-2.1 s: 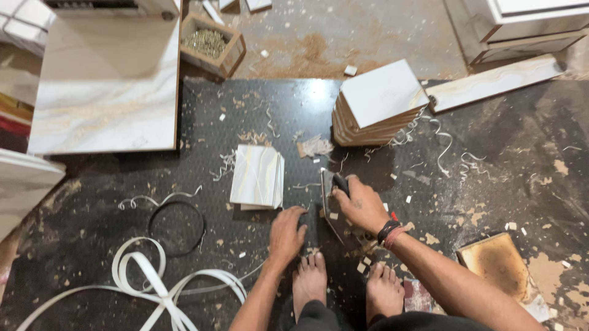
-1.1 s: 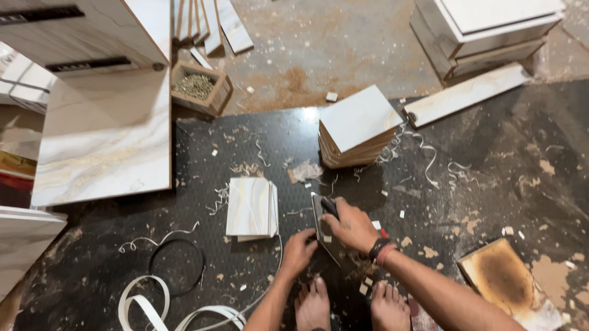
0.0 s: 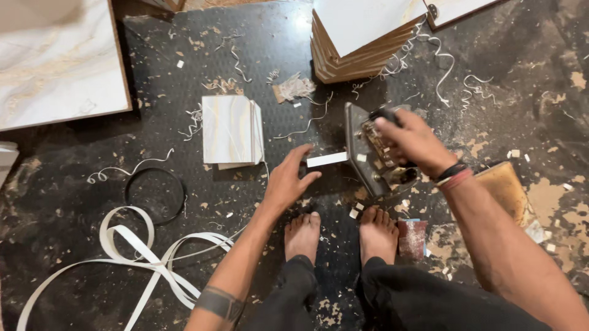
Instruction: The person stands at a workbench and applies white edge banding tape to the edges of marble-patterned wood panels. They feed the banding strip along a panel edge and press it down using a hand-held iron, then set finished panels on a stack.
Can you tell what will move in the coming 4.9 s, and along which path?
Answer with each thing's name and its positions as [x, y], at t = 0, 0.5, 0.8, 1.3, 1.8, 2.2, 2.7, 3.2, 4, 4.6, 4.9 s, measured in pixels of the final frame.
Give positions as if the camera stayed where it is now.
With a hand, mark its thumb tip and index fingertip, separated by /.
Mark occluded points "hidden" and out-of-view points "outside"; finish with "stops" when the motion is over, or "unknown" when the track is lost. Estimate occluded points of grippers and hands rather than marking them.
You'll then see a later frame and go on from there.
black-handled clothes iron: [377, 152] [418, 164] [485, 181] [504, 191] stops
small marble-patterned panel: [327, 163] [347, 159] [349, 155] [347, 155] [341, 154] [348, 152] [346, 153] [347, 155] [346, 155] [336, 154] [359, 153]
left hand: [316, 172]/[309, 148] [317, 167]/[315, 156] [318, 159]/[318, 148] [320, 158]/[319, 146] [323, 156]/[321, 146] [322, 153]/[321, 143] [322, 156]/[323, 146] [323, 156]/[323, 145] [312, 165]/[331, 140] [318, 162]/[318, 149] [309, 168]/[310, 159]
right hand: [380, 121]/[385, 131] [435, 134]/[435, 146] [487, 161]/[486, 166] [413, 107]/[391, 115] [343, 115]/[347, 112] [397, 113]/[390, 105] [364, 155]/[366, 149] [364, 152]/[362, 148] [364, 153]/[362, 143] [326, 173]/[330, 126] [303, 177]/[287, 137]

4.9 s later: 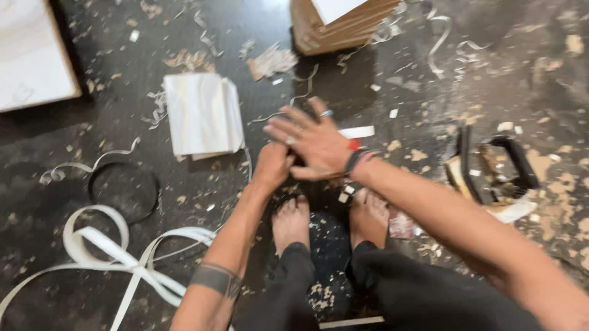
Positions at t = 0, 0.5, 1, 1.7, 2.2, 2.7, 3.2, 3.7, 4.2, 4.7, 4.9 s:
small marble-patterned panel: [348, 134] [331, 136] [329, 136] [329, 156] [332, 159] [349, 175] [347, 180] [351, 176] [347, 150] [325, 127] [323, 129]
left hand: [294, 151]/[295, 141] [300, 142]/[293, 121] [300, 138]/[301, 132] [298, 161]/[281, 142] [304, 181]/[297, 162] [333, 191]/[326, 178] [333, 193]/[323, 184] [333, 187]/[328, 179] [331, 164]/[323, 159] [310, 142]/[307, 137] [308, 146]/[307, 141]
right hand: [289, 165]/[268, 121] [387, 83]/[377, 79] [362, 89]/[354, 91] [361, 140]/[358, 128] [379, 128]/[354, 123] [400, 100]/[356, 113] [407, 112]/[353, 116] [402, 103]/[354, 110] [406, 93]/[348, 99] [380, 121]/[329, 125] [383, 122]/[327, 123]

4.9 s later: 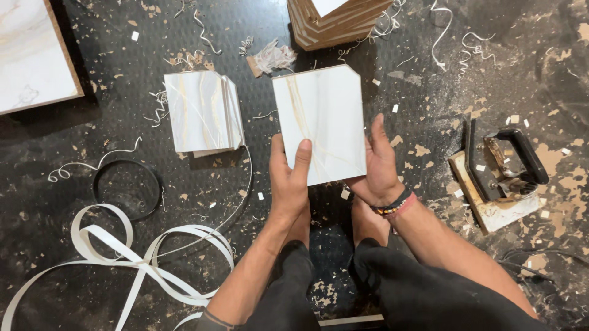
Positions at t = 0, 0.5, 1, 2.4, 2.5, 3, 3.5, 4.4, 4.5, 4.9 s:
small marble-patterned panel: [320, 124] [299, 125] [184, 120] [191, 113] stops
small marble-patterned panel: [329, 6] [329, 6] [329, 6] outside outside [365, 108] [350, 126] [353, 122] stops
long white edge banding tape: [144, 266] [144, 266] [144, 266] [106, 205] [103, 205] [118, 210] [136, 220] [136, 237] [136, 242] [140, 255]
left hand: [305, 142]/[304, 137] [287, 145]/[277, 135] [160, 121]/[155, 112] [274, 178]/[272, 176] [288, 178]/[284, 176] [303, 185]/[296, 170] [341, 126]/[340, 107] [332, 128]/[329, 112] [332, 128]/[330, 112] [333, 122]/[330, 111]
right hand: [382, 116]/[325, 119] [353, 137]/[325, 142] [356, 157]/[347, 158] [323, 26]/outside [328, 20]/outside [386, 114]/[384, 90] [360, 117]/[354, 100] [371, 115]/[368, 101] [370, 117]/[368, 103] [379, 118]/[383, 94]

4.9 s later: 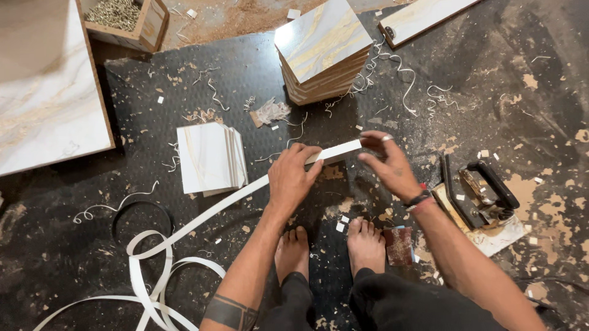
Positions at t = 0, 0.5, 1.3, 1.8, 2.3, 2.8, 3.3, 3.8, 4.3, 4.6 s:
black-handled clothes iron: [479, 193] [479, 192] [360, 142] [330, 146] [321, 148] [318, 147] [318, 149] [317, 148] [321, 147] [338, 144]
small marble-patterned panel: [333, 155] [336, 153] [336, 155] [322, 158] [316, 160] [317, 161] [318, 162] [319, 162] [323, 161] [330, 157]
long white edge banding tape: [152, 285] [148, 295] [143, 301] [142, 305] [142, 305] [143, 304] [142, 303] [144, 303] [148, 300] [150, 297]
left hand: [322, 160]/[319, 151] [322, 161]/[320, 150] [323, 160]/[320, 149] [308, 164]/[304, 152] [302, 155]/[298, 159] [305, 156]/[299, 159] [307, 156]/[301, 159] [306, 160]/[304, 156] [309, 167]/[307, 160] [311, 165]/[312, 157]
right hand: [362, 156]/[364, 136] [483, 178]/[495, 182] [362, 114]/[369, 109] [329, 117]/[341, 108] [319, 120]/[333, 110] [319, 119]/[335, 113] [319, 119]/[335, 114] [320, 119]/[335, 113] [326, 120]/[342, 111] [346, 119]/[359, 106]

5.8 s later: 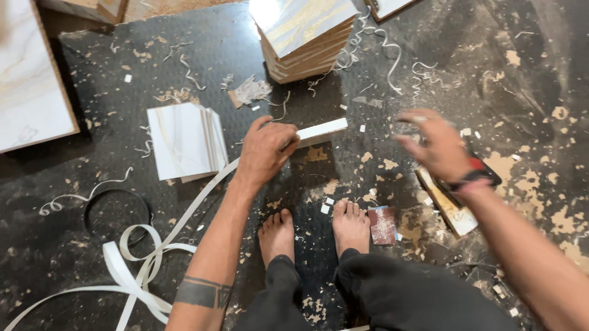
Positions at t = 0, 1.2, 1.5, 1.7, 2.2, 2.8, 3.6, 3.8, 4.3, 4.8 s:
small marble-patterned panel: [319, 134] [310, 139] [308, 140] [311, 138] [297, 142] [312, 139] [316, 137] [317, 136] [315, 135] [335, 127]
long white edge banding tape: [140, 280] [129, 284] [128, 284] [128, 283] [128, 284] [127, 287] [133, 287] stops
right hand: [395, 139]/[399, 119] [282, 109]/[302, 119] [288, 110]/[304, 116] [302, 102]/[311, 116] [269, 95]/[280, 89] [308, 97]/[308, 97] [348, 118]/[346, 122] [350, 120]/[348, 123] [344, 117]/[355, 120] [262, 101]/[277, 106]

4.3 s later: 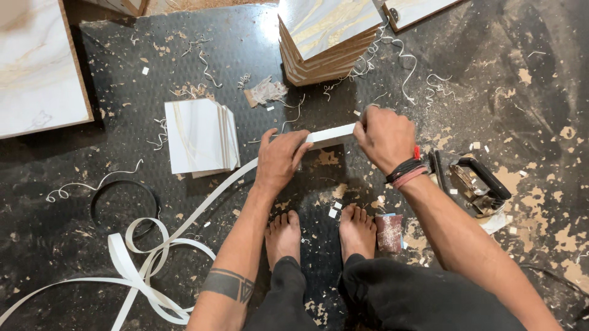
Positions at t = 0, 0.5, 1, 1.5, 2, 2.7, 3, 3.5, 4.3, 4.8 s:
small marble-patterned panel: [329, 139] [352, 131] [326, 142] [313, 142] [321, 141] [322, 142] [324, 143] [323, 146] stops
long white edge banding tape: [140, 281] [140, 278] [140, 275] [142, 273] [143, 277] [143, 281] [162, 249] [156, 254] [159, 254] [170, 239]
left hand: [309, 144]/[306, 133] [305, 149]/[300, 144] [312, 147]/[308, 138] [308, 146]/[303, 138] [308, 136]/[299, 100] [288, 228]/[288, 218] [289, 227]/[287, 218] [293, 221]/[291, 216] [289, 227]/[287, 217] [292, 210]/[288, 206]
right hand: [359, 123]/[369, 126] [282, 101]/[296, 107] [332, 96]/[342, 104] [299, 116]/[317, 110] [326, 107]/[335, 108] [331, 112]/[338, 115] [331, 113]/[338, 118] [330, 115]/[338, 121] [336, 127]/[335, 106] [332, 118]/[340, 123]

